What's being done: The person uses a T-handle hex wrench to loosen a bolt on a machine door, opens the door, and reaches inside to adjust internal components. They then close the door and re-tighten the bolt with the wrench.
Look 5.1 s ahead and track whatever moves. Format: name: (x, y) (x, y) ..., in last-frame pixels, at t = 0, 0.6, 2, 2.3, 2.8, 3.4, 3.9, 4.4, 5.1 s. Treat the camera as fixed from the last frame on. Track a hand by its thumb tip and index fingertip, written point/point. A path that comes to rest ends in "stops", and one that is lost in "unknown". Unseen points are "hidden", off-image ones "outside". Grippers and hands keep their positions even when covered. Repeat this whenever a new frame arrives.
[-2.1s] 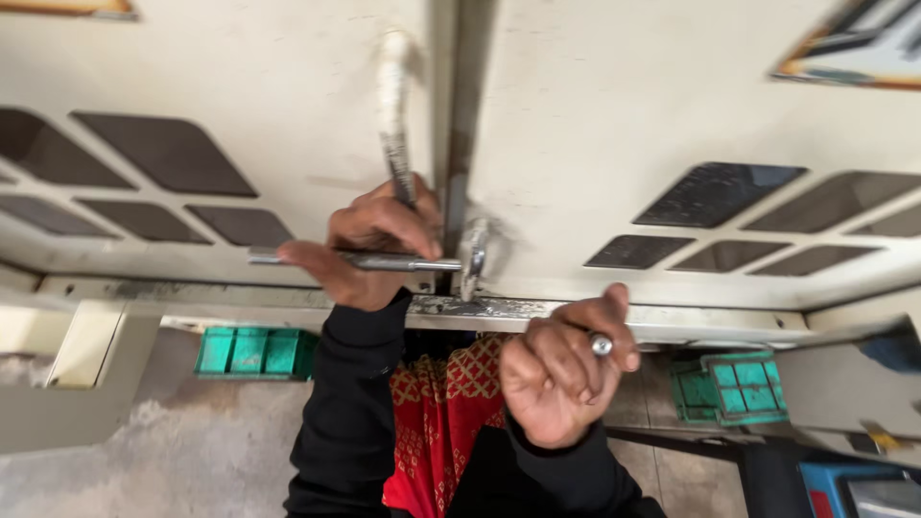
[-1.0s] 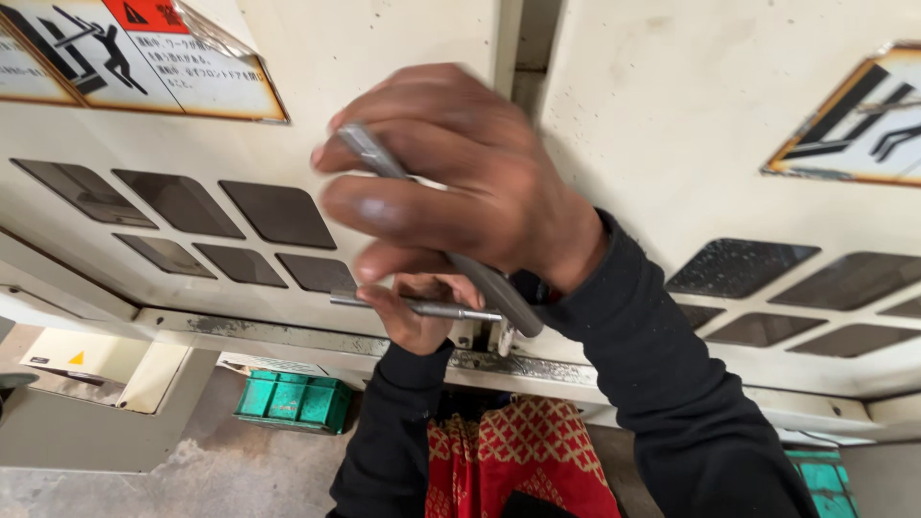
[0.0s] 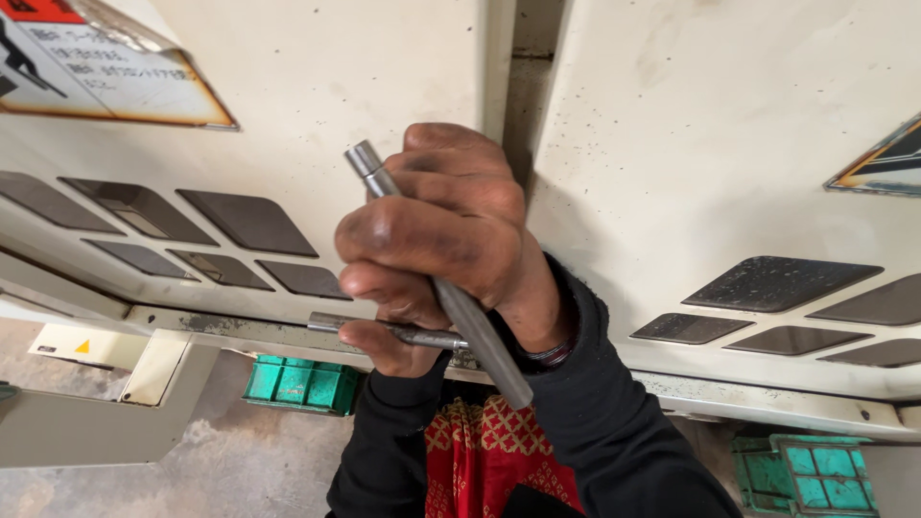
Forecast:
steel shaft with long stepped end: (394, 332) (416, 331) (411, 334) stops
steel shaft with short stepped end: (439, 276) (458, 275) (448, 278) (450, 276) (452, 279) (444, 282) (448, 280) stops
left hand: (341, 333)/(407, 247) (345, 336)/(480, 328) (354, 335)/(477, 309) (355, 334)/(478, 306) (355, 334)/(483, 315) (345, 340)/(476, 313) (340, 341)/(481, 331) stops
right hand: (348, 292)/(359, 254) (364, 277)/(383, 246) (358, 255)/(392, 247) (358, 249)/(387, 240) (361, 252)/(394, 246) (361, 258)/(366, 221) (364, 256)/(391, 249) (366, 260)/(393, 249) (372, 259)/(397, 248)

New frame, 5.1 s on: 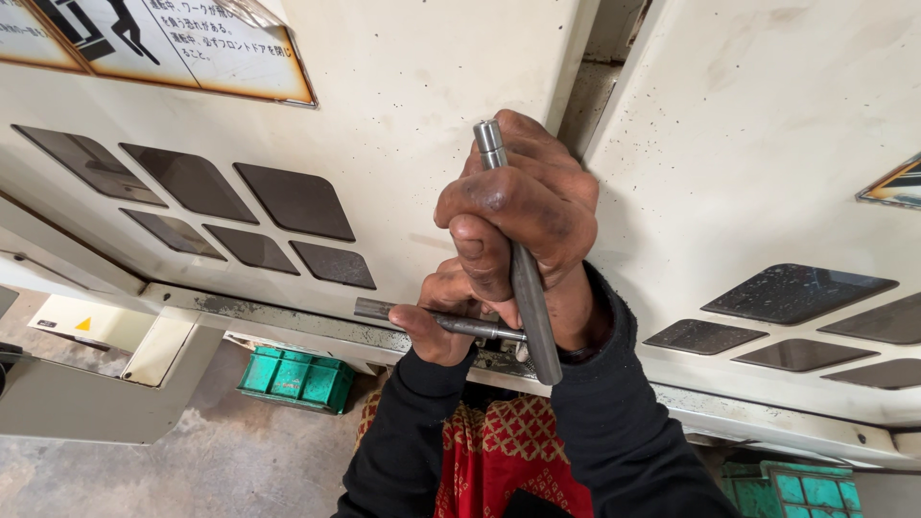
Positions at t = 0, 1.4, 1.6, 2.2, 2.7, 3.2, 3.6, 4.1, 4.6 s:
right hand: (453, 227)/(460, 224) (475, 225)/(462, 213) (479, 230)/(466, 212) stops

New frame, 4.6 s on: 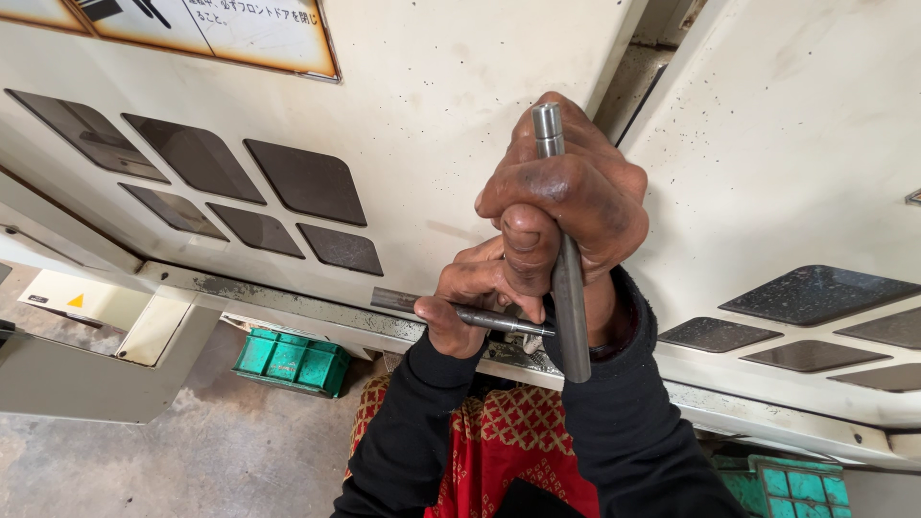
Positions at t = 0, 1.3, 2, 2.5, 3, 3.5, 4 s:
steel shaft with long stepped end: (463, 314) (463, 314) (463, 315) (466, 313) (464, 309) (469, 313) (454, 291)
steel shaft with short stepped end: (564, 245) (563, 245) (563, 247) (560, 245) (553, 242) (635, 234) (587, 323)
cream sliding door with white handle: (317, 145) (317, 145) (317, 145) (317, 145) (317, 145) (317, 145) (306, 164)
left hand: (404, 308)/(528, 310) (402, 305)/(526, 314) (403, 306)/(524, 313) (411, 302)/(529, 310) (417, 297)/(530, 294) (431, 296)/(539, 310) (426, 273)/(517, 292)
right hand: (518, 226)/(492, 205) (521, 224)/(494, 202) (523, 229)/(498, 208) (511, 214)/(494, 201) (500, 200)/(497, 200) (586, 188)/(537, 172) (519, 290)/(517, 268)

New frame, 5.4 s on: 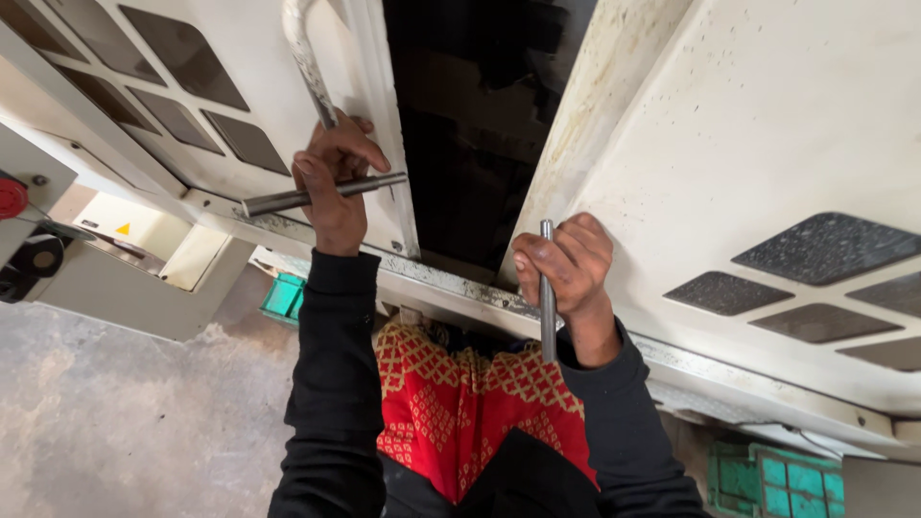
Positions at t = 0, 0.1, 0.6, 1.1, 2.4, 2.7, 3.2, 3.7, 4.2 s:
steel shaft with long stepped end: (325, 193) (321, 195) (325, 200) (332, 202) (337, 214) (343, 216) (357, 219) stops
steel shaft with short stepped end: (548, 291) (545, 292) (545, 295) (547, 295) (549, 304) (553, 306) (562, 308) stops
cream sliding door with white handle: (237, 101) (238, 107) (257, 127) (256, 149) (268, 140) (298, 139) (329, 138) (335, 145) (331, 147)
cream sliding door with chrome handle: (763, 194) (754, 199) (725, 209) (702, 209) (730, 215) (757, 221) (799, 229) (794, 232) (786, 231)
left hand: (291, 160)/(372, 163) (286, 163)/(367, 164) (296, 171)/(376, 173) (306, 183)/(389, 175) (307, 192)/(386, 185) (309, 192)/(383, 186) (325, 193)/(397, 192) (335, 194)/(402, 194) (337, 192)/(402, 194)
right hand: (520, 238)/(521, 242) (521, 243)/(529, 241) (517, 250)/(517, 250) (517, 249)/(517, 249) (519, 263)/(519, 260) (521, 266)/(524, 266) (526, 268)/(531, 267) stops

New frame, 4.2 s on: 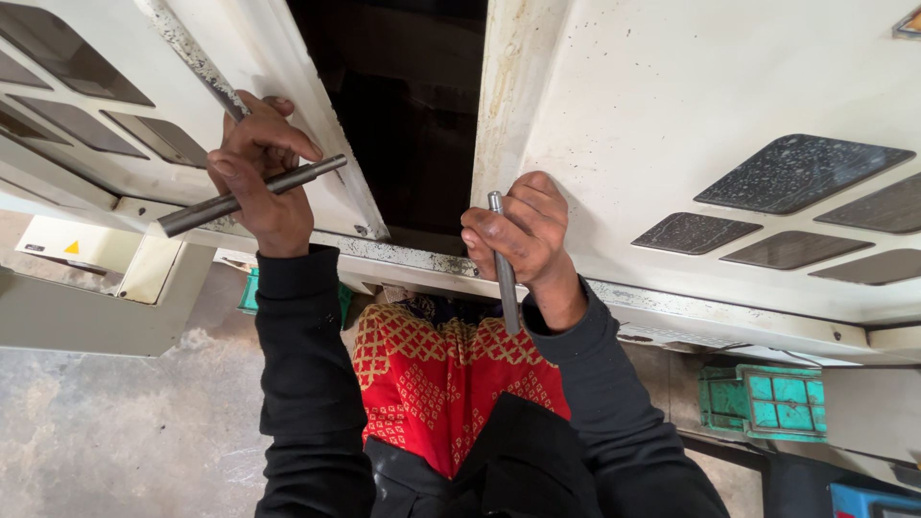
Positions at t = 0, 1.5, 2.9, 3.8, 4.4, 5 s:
steel shaft with long stepped end: (253, 193) (245, 192) (244, 190) (247, 193) (249, 192) (139, 148)
steel shaft with short stepped end: (504, 263) (498, 259) (497, 260) (496, 263) (495, 263) (655, 287)
cream sliding door with white handle: (180, 108) (174, 130) (162, 119) (162, 119) (163, 115) (67, 84)
cream sliding door with chrome handle: (724, 147) (679, 159) (696, 152) (697, 151) (697, 148) (786, 174)
left hand: (204, 164)/(301, 157) (196, 168)/(294, 154) (197, 162)/(296, 155) (200, 167)/(300, 156) (205, 160)/(303, 155) (92, 97)/(213, 132)
right hand: (461, 221)/(470, 223) (456, 217)/(465, 221) (455, 218)/(464, 221) (458, 222)/(466, 225) (458, 217)/(466, 221) (632, 223)/(632, 228)

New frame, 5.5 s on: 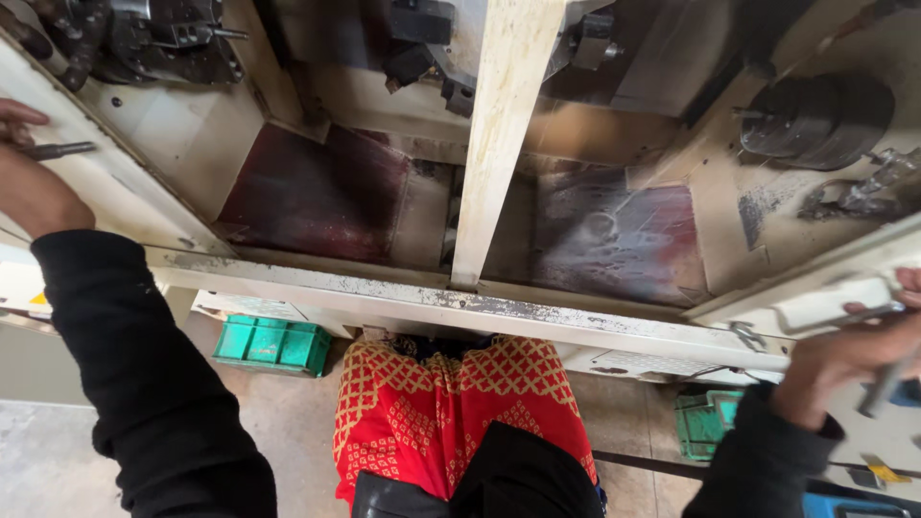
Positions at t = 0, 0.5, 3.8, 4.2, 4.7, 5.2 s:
steel shaft with long stepped end: (36, 152) (64, 199) (248, 238) (357, 297) (635, 190) (643, 163)
cream sliding door with white handle: (72, 165) (21, 143) (21, 143) (21, 143) hidden hidden
cream sliding door with chrome handle: (842, 295) (898, 294) stops
machined steel shaft: (227, 33) (227, 33) (248, 215) (373, 258) (648, 289) (649, 294)
machined steel shaft: (748, 114) (748, 114) (748, 114) (748, 114) (748, 114) (679, 127)
left hand: outside/(40, 122) (19, 148)/(36, 138) (254, 233)/(251, 206) (380, 258)/(378, 250) (660, 182)/(658, 198) (638, 121)/(647, 110)
right hand: outside/(911, 282) (764, 321)/(749, 317) unknown

